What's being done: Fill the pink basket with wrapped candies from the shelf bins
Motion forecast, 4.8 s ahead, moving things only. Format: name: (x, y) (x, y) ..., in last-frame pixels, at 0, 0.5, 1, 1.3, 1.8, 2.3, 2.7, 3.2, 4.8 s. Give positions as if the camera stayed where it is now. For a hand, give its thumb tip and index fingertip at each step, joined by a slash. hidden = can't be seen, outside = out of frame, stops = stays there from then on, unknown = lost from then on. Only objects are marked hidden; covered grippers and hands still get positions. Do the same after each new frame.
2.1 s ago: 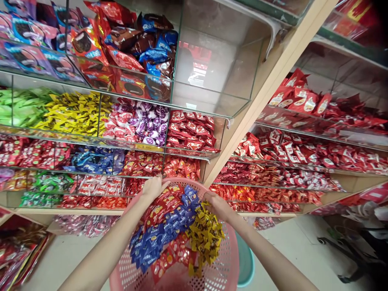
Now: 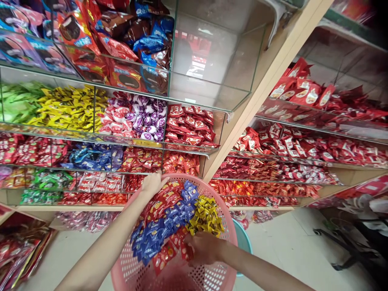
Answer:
red spotted candy packet: hidden hidden hidden hidden (182, 168) (173, 198) (179, 254) (171, 258) hidden
right hand: (192, 266)/(189, 248) (186, 237)/(183, 227) (189, 172)/(189, 170) (181, 165)/(180, 152) (179, 167)/(181, 164) (176, 190)/(176, 195) (177, 258)/(184, 255) (180, 259)/(179, 262) (195, 172)/(196, 176)

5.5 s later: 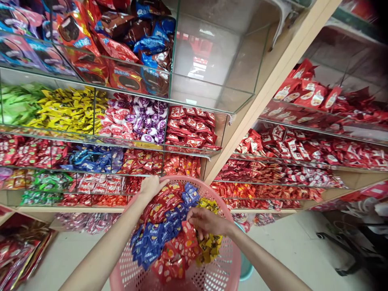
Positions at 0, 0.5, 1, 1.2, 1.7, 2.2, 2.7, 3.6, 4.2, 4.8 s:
red spotted candy packet: (189, 232) (173, 256) hidden hidden hidden hidden hidden hidden hidden hidden
red spotted candy packet: hidden hidden hidden hidden hidden hidden (182, 177) (175, 201) (176, 265) (174, 260)
right hand: (189, 221)/(188, 223) (187, 263)/(185, 267) (179, 267)/(178, 275) (180, 257)/(179, 258) (195, 173)/(195, 168) (193, 171)/(193, 169) (195, 181)/(189, 175) (181, 206)/(173, 196) (179, 287)/(170, 263) outside/(171, 248)

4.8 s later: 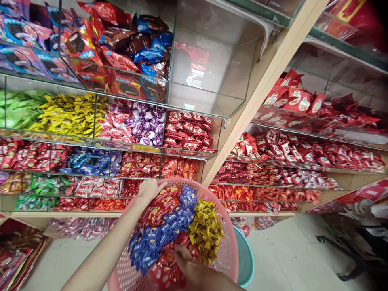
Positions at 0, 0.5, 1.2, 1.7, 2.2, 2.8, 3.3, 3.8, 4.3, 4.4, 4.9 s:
red spotted candy packet: hidden hidden hidden hidden hidden (175, 176) (179, 189) (186, 208) (170, 254) (170, 254) hidden
right hand: outside/(169, 251) (175, 261)/(173, 251) (173, 250)/(181, 244) (173, 174)/(174, 175) (172, 166)/(173, 175) (181, 174)/(179, 173) (189, 185)/(190, 184) (183, 197)/(181, 196) (184, 274)/(173, 252) (186, 273)/(176, 255) (183, 266)/(181, 246)

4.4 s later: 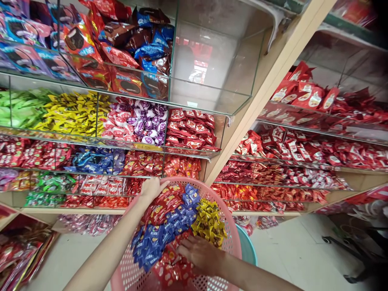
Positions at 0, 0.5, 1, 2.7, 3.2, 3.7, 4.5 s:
red spotted candy packet: hidden hidden (179, 166) (176, 259) hidden hidden hidden
right hand: (188, 272)/(178, 254) (185, 265)/(184, 245) (181, 167)/(178, 160) (176, 264)/(173, 260) (174, 234)/(172, 231) (195, 171)/(190, 171) (192, 167)/(192, 168)

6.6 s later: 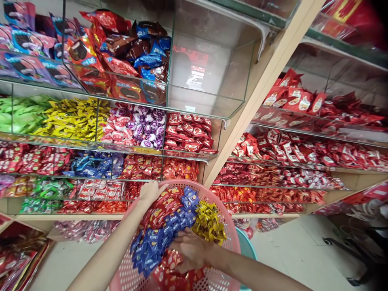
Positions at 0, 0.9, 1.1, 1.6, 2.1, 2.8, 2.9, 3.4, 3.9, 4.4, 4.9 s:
pink perforated plastic basket: (175, 249) (177, 245) (177, 243) (175, 239) (177, 242) (176, 249) (176, 249) (176, 249) (176, 250) (176, 247) (178, 246)
red spotted candy packet: hidden hidden hidden hidden (174, 176) (183, 206) (182, 216) (176, 252) (167, 264) (164, 262) hidden
right hand: (178, 271)/(171, 253) (165, 204)/(170, 207) (171, 174)/(171, 178) (168, 170)/(168, 171) (174, 171)/(178, 174) (183, 214)/(181, 199) (183, 221)/(181, 213) (171, 268)/(172, 253) (163, 280)/(161, 265) (160, 267)/(168, 249) (186, 174)/(189, 173)

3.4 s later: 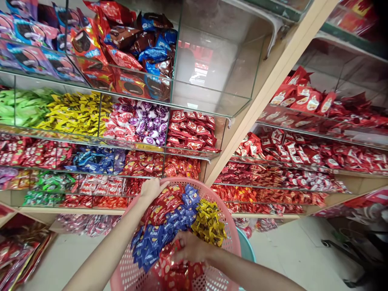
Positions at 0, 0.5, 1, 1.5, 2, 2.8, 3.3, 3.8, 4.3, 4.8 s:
red spotted candy packet: (176, 249) (166, 260) (164, 258) hidden hidden hidden hidden hidden hidden hidden
red spotted candy packet: hidden hidden hidden hidden (193, 170) (189, 181) (191, 205) (188, 236) (184, 244) (181, 244)
right hand: (171, 264)/(172, 249) (163, 275)/(161, 260) (160, 262)/(168, 245) (187, 172)/(190, 171) (192, 172)/(192, 172) (199, 175)/(198, 179) (185, 195)/(186, 191) (189, 235)/(182, 230) (185, 244)/(177, 242) (186, 252)/(177, 237)

